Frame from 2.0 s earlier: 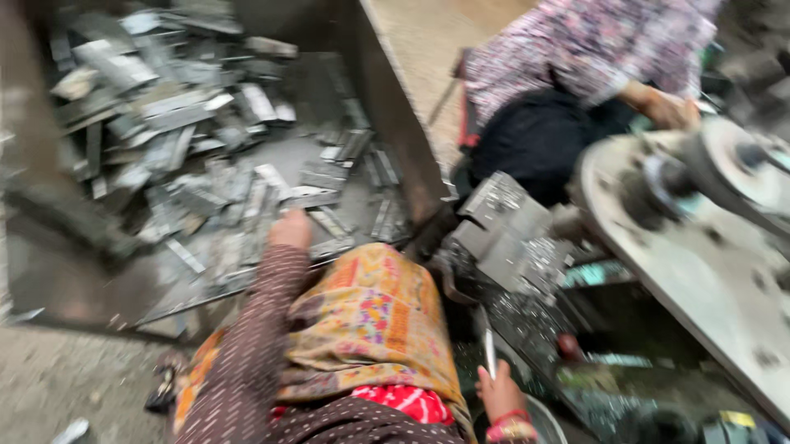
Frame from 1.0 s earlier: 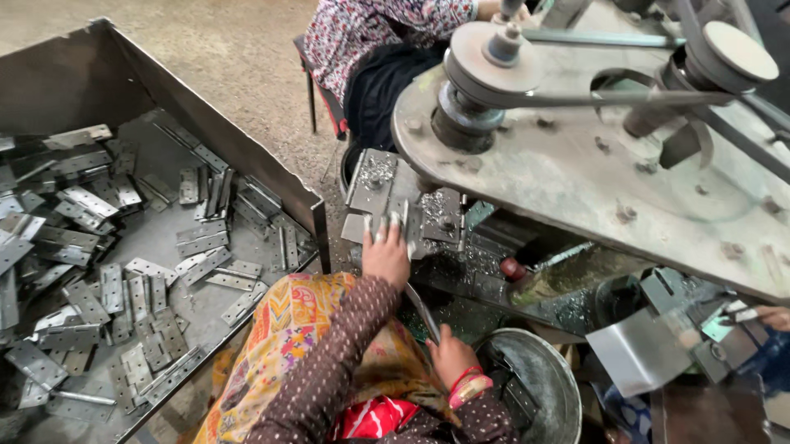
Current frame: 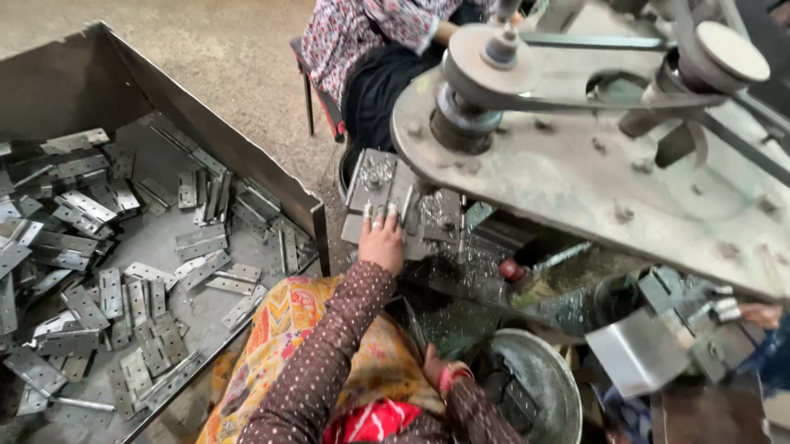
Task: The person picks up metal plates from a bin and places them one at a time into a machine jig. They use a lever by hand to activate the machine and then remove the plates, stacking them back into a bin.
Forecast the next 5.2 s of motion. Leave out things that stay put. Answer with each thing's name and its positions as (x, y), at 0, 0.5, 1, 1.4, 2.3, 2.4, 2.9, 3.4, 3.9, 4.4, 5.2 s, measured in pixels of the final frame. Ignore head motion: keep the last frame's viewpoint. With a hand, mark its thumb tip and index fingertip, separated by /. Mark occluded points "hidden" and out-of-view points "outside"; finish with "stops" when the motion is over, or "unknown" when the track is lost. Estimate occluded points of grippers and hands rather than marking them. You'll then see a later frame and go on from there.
metal machine lever: (416, 331) (416, 330) (416, 330) (428, 314) (431, 317) (431, 317) (420, 322) (417, 326) (417, 326) (420, 322) (422, 322)
steel hinge plate: (397, 207) (396, 198) (400, 195) (403, 235) (404, 233) (402, 231) (399, 218) (395, 214) (398, 205) (402, 192) (397, 194)
left hand: (396, 238)/(395, 224) (400, 237)/(395, 227) (398, 228)/(397, 216) (406, 266)/(404, 252) (394, 253)/(392, 231) (402, 250)/(398, 234) (400, 236)/(396, 223) (397, 240)/(393, 227) (400, 236)/(397, 226) (401, 222)/(399, 209) (400, 231)/(397, 224)
right hand: (421, 358)/(435, 357) (418, 353)/(434, 360) (422, 342)/(437, 360) (432, 338)/(446, 331) (433, 338)/(445, 329) (433, 338)/(445, 329) (426, 359)/(440, 346) (422, 356)/(433, 352) (417, 359)/(434, 349) (418, 361)/(439, 339) (431, 346)/(447, 347)

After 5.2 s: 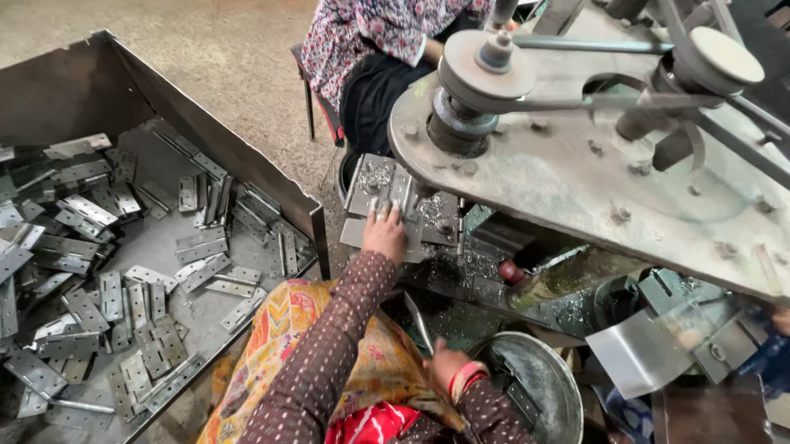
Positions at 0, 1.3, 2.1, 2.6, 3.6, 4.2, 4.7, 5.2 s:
metal machine lever: (421, 326) (443, 311) (433, 324) (429, 327) (421, 335) (419, 334) (420, 335) (428, 320)
steel hinge plate: hidden (142, 344) (280, 238) (399, 249) (403, 216) (403, 199) (406, 196) (403, 227)
left hand: (400, 234)/(397, 227) (188, 320)/(153, 311) (286, 246)/(289, 228) (421, 275)/(399, 248) (406, 237)/(404, 225) (404, 233)/(400, 225) (409, 226)/(407, 220) (407, 262)/(405, 252)
right hand: (430, 350)/(445, 351) (444, 338)/(456, 330) (435, 348)/(449, 340) (432, 353)/(447, 346) (428, 370)/(441, 362) (424, 364)/(439, 359) (428, 366)/(442, 359) (431, 346)/(446, 333)

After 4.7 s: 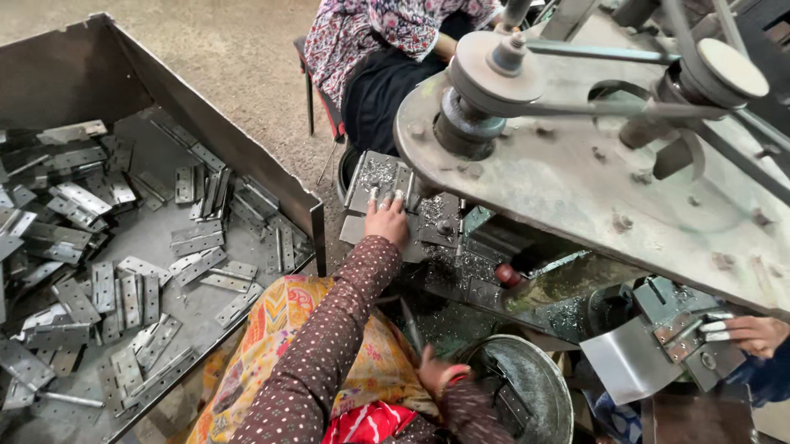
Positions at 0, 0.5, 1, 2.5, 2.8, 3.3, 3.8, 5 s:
metal machine lever: (412, 331) (420, 315) (423, 315) (410, 332) (418, 322) (416, 321) (416, 327) (441, 306)
steel hinge plate: (400, 191) (396, 222) (404, 222) (397, 211) (395, 199) (393, 194) (392, 188) hidden
left hand: (402, 221)/(400, 215) (399, 257)/(397, 248) (409, 229)/(407, 218) (395, 239)/(397, 226) (393, 234)/(395, 222) (392, 234)/(393, 224) (394, 220)/(399, 208) (147, 345)/(137, 340)
right hand: (419, 362)/(434, 355) (423, 342)/(438, 329) (425, 338)/(437, 333) (413, 362)/(426, 356) (424, 363)/(440, 349) (423, 362)/(439, 348) (419, 357)/(435, 348) (443, 333)/(454, 326)

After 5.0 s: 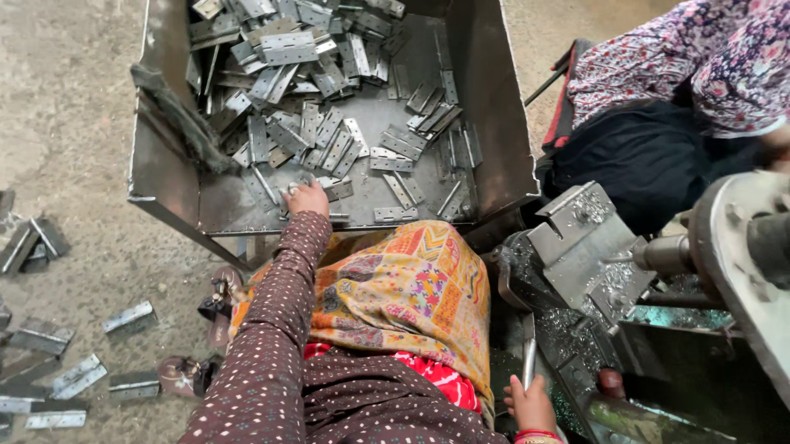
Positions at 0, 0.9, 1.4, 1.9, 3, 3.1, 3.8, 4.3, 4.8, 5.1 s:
metal machine lever: (528, 354) (514, 358) (511, 353) (491, 351) (486, 351) (494, 351) (514, 353) (515, 352) (515, 356) (505, 350)
steel hinge plate: (300, 191) (563, 248) (574, 258) (574, 260) (586, 245) (584, 242) (572, 282) (588, 271) (566, 276) (578, 264)
left hand: (313, 189)/(309, 180) (556, 261)/(566, 242) (562, 275)/(572, 254) (557, 279)/(564, 265) (562, 271)/(562, 264) (557, 270)/(559, 262) (554, 305)/(560, 294) (581, 288)/(590, 280) (555, 295)/(568, 274) (569, 281)/(577, 262)
right hand: (513, 376)/(523, 379) (498, 376)/(515, 380) (496, 375)/(512, 382) (491, 376)/(486, 389) (472, 383)/(485, 388) (477, 382)/(494, 384) (500, 376)/(515, 382) (500, 377)/(515, 383) (500, 374)/(516, 379) (489, 376)/(506, 379)

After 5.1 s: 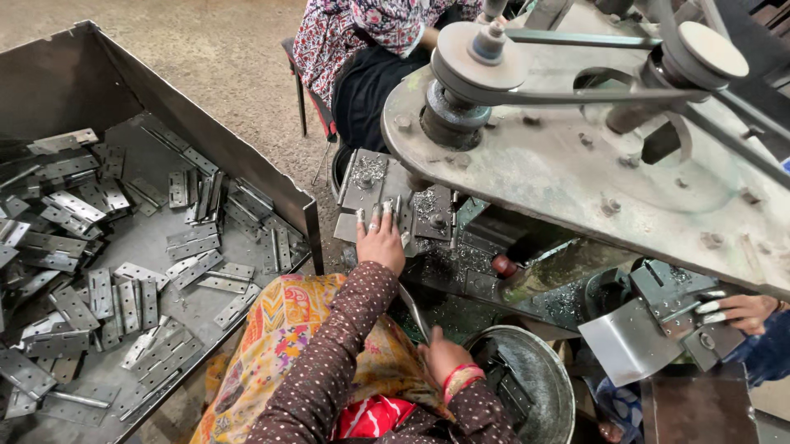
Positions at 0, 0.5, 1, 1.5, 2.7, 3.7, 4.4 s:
metal machine lever: (417, 317) (418, 324) (415, 326) (412, 330) (421, 320) (436, 307) (420, 316)
steel hinge plate: (391, 218) (389, 219) (389, 215) (390, 207) (382, 193) hidden hidden
steel hinge plate: hidden hidden hidden hidden hidden (143, 367) (293, 241)
left hand: (394, 236)/(391, 216) (392, 240)/(388, 225) (390, 239)/(387, 229) (393, 231)/(390, 219) (384, 222)/(391, 204) (166, 367)/(144, 350) (292, 267)/(298, 255)
right hand: (421, 349)/(436, 336) (431, 356)/(440, 340) (425, 360)/(437, 344) (420, 367)/(435, 354) (479, 336)/(477, 332) (439, 334)/(450, 328) (425, 346)/(440, 337)

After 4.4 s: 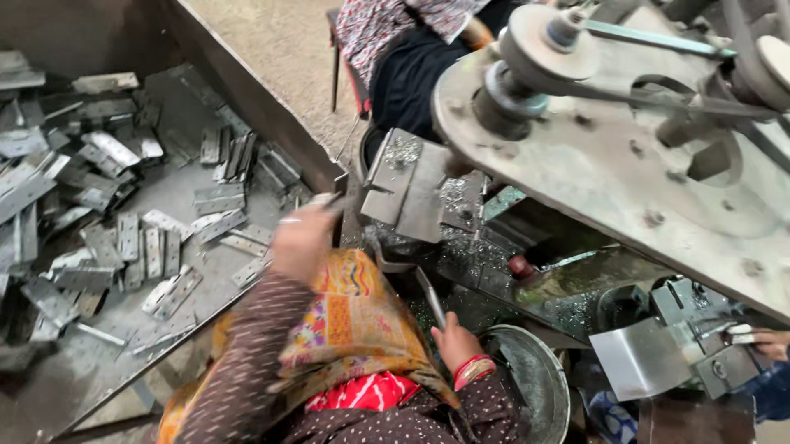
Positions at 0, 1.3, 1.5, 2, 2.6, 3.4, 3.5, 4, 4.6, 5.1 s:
metal machine lever: (432, 300) (426, 306) (426, 301) (422, 305) (424, 311) (424, 312) (427, 308) (421, 316) (422, 314) (437, 295)
steel hinge plate: (323, 207) (417, 203) (419, 194) (420, 195) (421, 192) (419, 179) (417, 185) (420, 186) (423, 178) (437, 239)
left hand: (319, 233)/(327, 221) (417, 224)/(413, 211) (419, 221)/(414, 206) (419, 219)/(413, 209) (420, 213)/(417, 199) (418, 214)/(414, 207) (414, 222)/(410, 216) (416, 215)/(416, 201) (420, 209)/(419, 200) (430, 246)/(431, 238)
right hand: (434, 330)/(449, 323) (428, 341)/(446, 325) (424, 343)/(448, 326) (425, 330)/(438, 339) (426, 345)/(442, 337) (423, 349)/(442, 327) (428, 339)/(446, 324) (424, 349)/(439, 343) (427, 349)/(442, 341) (440, 321)/(452, 316)

